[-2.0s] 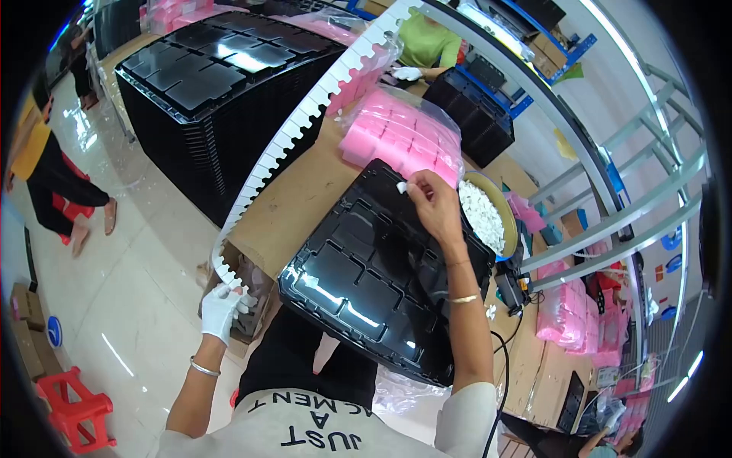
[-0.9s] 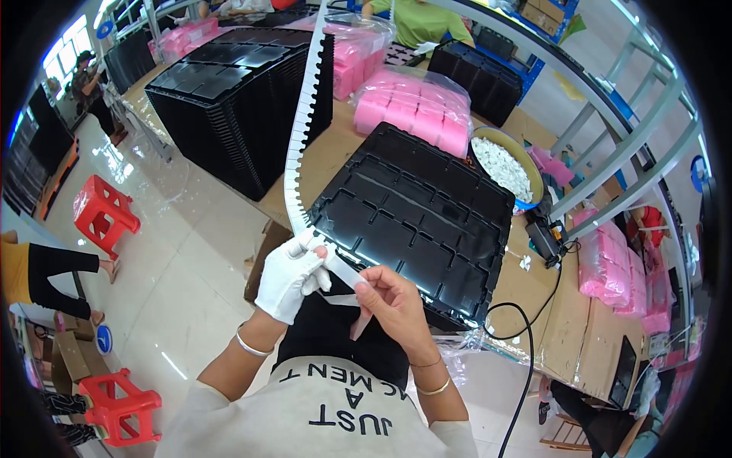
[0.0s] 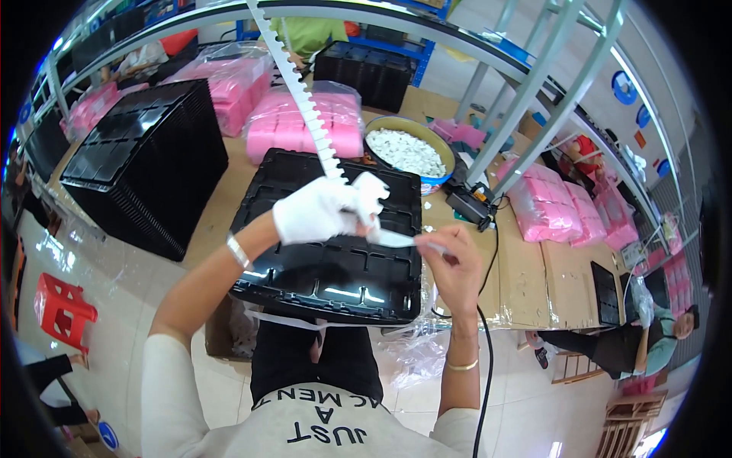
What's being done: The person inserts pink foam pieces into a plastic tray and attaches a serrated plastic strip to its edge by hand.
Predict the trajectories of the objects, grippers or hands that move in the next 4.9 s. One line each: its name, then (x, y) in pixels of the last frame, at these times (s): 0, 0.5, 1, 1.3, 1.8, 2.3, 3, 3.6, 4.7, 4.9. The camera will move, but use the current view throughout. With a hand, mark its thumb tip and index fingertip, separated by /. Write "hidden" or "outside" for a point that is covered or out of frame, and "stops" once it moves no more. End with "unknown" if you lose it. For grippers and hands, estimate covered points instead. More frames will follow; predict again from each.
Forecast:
white serrated strip: (311, 117) (323, 109) (270, 95) (274, 95) (258, 94) (198, 170) (175, 120) (188, 145) stops
pink foam sheet: hidden hidden hidden hidden hidden hidden hidden (313, 136) (308, 143) (359, 182)
left hand: (362, 235)/(365, 230) (391, 187)/(398, 187) (397, 186)/(404, 186) (390, 184)/(394, 183) (388, 178)/(396, 169) (156, 245)/(159, 237) (209, 238)/(215, 235) (272, 158)/(253, 148) (288, 140)/(279, 129) (309, 163)/(301, 144)
right hand: (421, 250)/(420, 238) (426, 191)/(422, 187) (422, 187)/(419, 180) (416, 184)/(415, 177) (408, 172)/(408, 167) (275, 386)/(249, 342) (361, 148)/(359, 141) (356, 144)/(360, 138) (380, 141)/(381, 131) (418, 194)/(418, 181)

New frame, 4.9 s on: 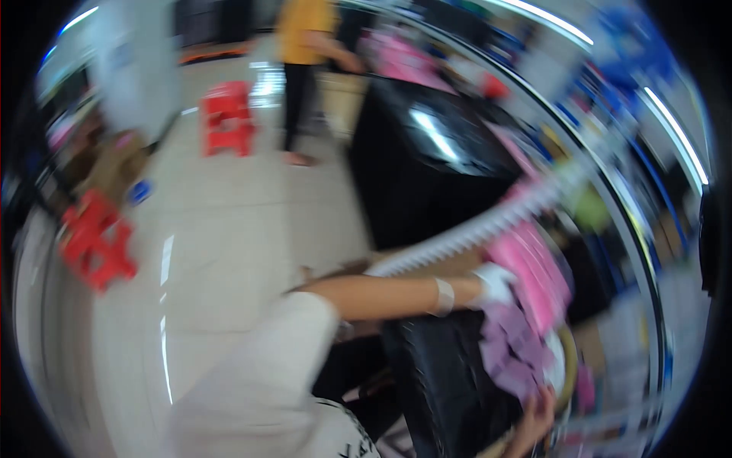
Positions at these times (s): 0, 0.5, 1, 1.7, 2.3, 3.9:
black plastic tray: (457, 378) (457, 378) (459, 322) (457, 286) (458, 305) (469, 330)
pink foam sheet: (515, 349) (486, 368) (474, 319) (448, 295) (463, 314) (472, 329)
left hand: (505, 302)/(513, 281) (441, 322)/(457, 311) (453, 309)/(465, 305) (449, 287)/(456, 280) (447, 293)/(460, 287) (503, 307)/(499, 284)
right hand: (532, 395)/(540, 386) (472, 438)/(476, 435) (483, 430)/(493, 422) (471, 396)/(475, 389) (472, 418)/(477, 410) (520, 378)/(534, 370)

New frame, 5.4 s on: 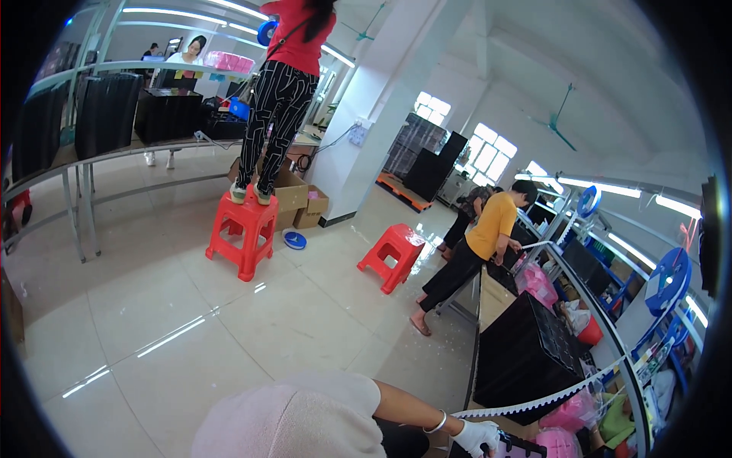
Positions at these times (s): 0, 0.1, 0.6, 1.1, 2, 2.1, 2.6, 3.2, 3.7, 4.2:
black plastic tray: (512, 449) (514, 448) (514, 448) outside outside outside outside (554, 292) (549, 344) (553, 340)
pink foam sheet: (517, 452) (514, 452) (512, 453) outside outside outside outside hidden hidden hidden
left hand: outside/(490, 457) outside/(492, 456) outside/(493, 456) outside/(489, 457) outside/(483, 453) outside outside (521, 280)/(511, 280) (529, 314)/(523, 297) (528, 319)/(526, 305)
right hand: outside outside outside outside outside outside outside outside (562, 436)/(573, 424) (558, 383)/(571, 374)

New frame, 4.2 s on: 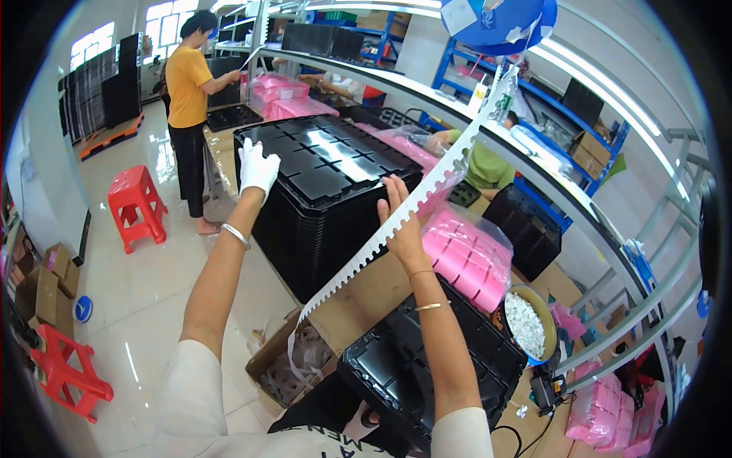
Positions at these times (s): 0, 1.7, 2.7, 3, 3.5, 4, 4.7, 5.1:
white serrated strip: (400, 215) (340, 267) (398, 241) (406, 235) (391, 232) (381, 237) (387, 229) (405, 254)
small white tab: hidden hidden (437, 309) (439, 291) (441, 292) (442, 303) (441, 290) (440, 289)
left hand: (273, 156)/(258, 142) (308, 352)/(316, 358) (333, 363)/(335, 365) (313, 375)/(315, 372) (319, 377)/(321, 375) (322, 374)/(323, 375) (324, 378)/(324, 380) (328, 373)/(328, 376)
right hand: (383, 203)/(389, 179) (330, 412)/(332, 404) (442, 310)/(443, 310) (445, 290)/(447, 288) (448, 288)/(449, 289) (450, 303)/(451, 300) (447, 286)/(449, 285) (446, 286)/(447, 284)

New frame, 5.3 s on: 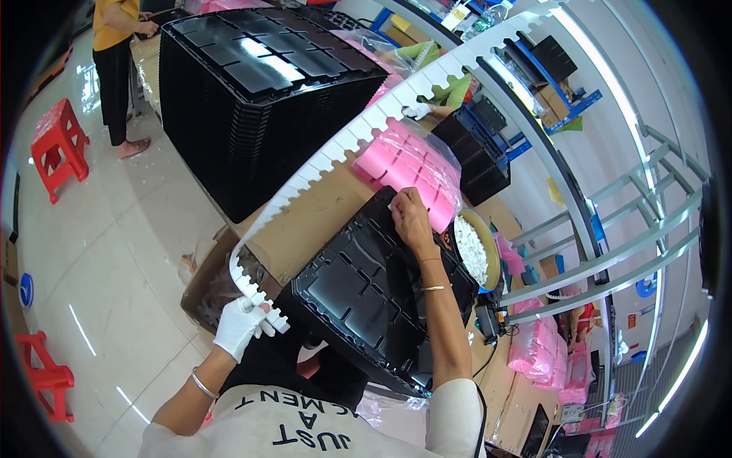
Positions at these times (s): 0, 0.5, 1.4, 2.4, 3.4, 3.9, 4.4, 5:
white serrated strip: (341, 143) (309, 154) (318, 182) (339, 223) (371, 260) (283, 216) (290, 202) (373, 149)
small white tab: (390, 206) (350, 308) hidden hidden hidden hidden hidden hidden
small white tab: hidden hidden hidden hidden hidden (425, 375) (422, 365) (398, 388)
left hand: (268, 306)/(269, 308) (270, 305)/(275, 308) (274, 318)/(276, 318) (259, 323)/(259, 322) (340, 387)/(337, 386) (291, 363)/(290, 359) (297, 351)/(295, 346) (326, 371)/(323, 363)
right hand: (396, 207)/(397, 204) (355, 302)/(354, 297) (330, 331)/(333, 328) (336, 290)/(339, 288) (355, 403)/(360, 402) (436, 372)/(437, 371) (432, 362)/(434, 358) (423, 372)/(424, 373)

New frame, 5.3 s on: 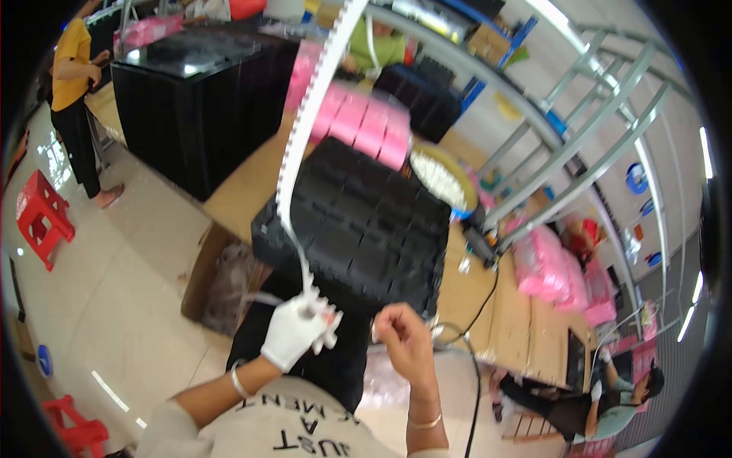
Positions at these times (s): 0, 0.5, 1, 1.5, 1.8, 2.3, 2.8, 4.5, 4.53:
white serrated strip: (297, 143) (294, 178) (284, 178) (261, 171) (270, 176) (274, 181) (271, 170) (298, 136) (295, 132)
small white tab: (374, 332) (395, 317) (413, 304) (410, 289) (410, 289) (410, 291) (427, 268) hidden hidden
left hand: (328, 315)/(325, 314) (340, 316)/(338, 314) (334, 312)/(329, 314) (335, 314)/(330, 316) (333, 317)/(328, 318) (333, 320)/(329, 320) (327, 313)/(322, 312) (275, 278)/(283, 289) (269, 278)/(277, 287)
right hand: (381, 322)/(379, 319) (400, 317)/(399, 315) (421, 299)/(420, 295) (418, 287)/(418, 283) (420, 282)/(420, 279) (418, 286)/(419, 283) (437, 269)/(439, 263) (314, 299)/(318, 294) (312, 300)/(317, 295)

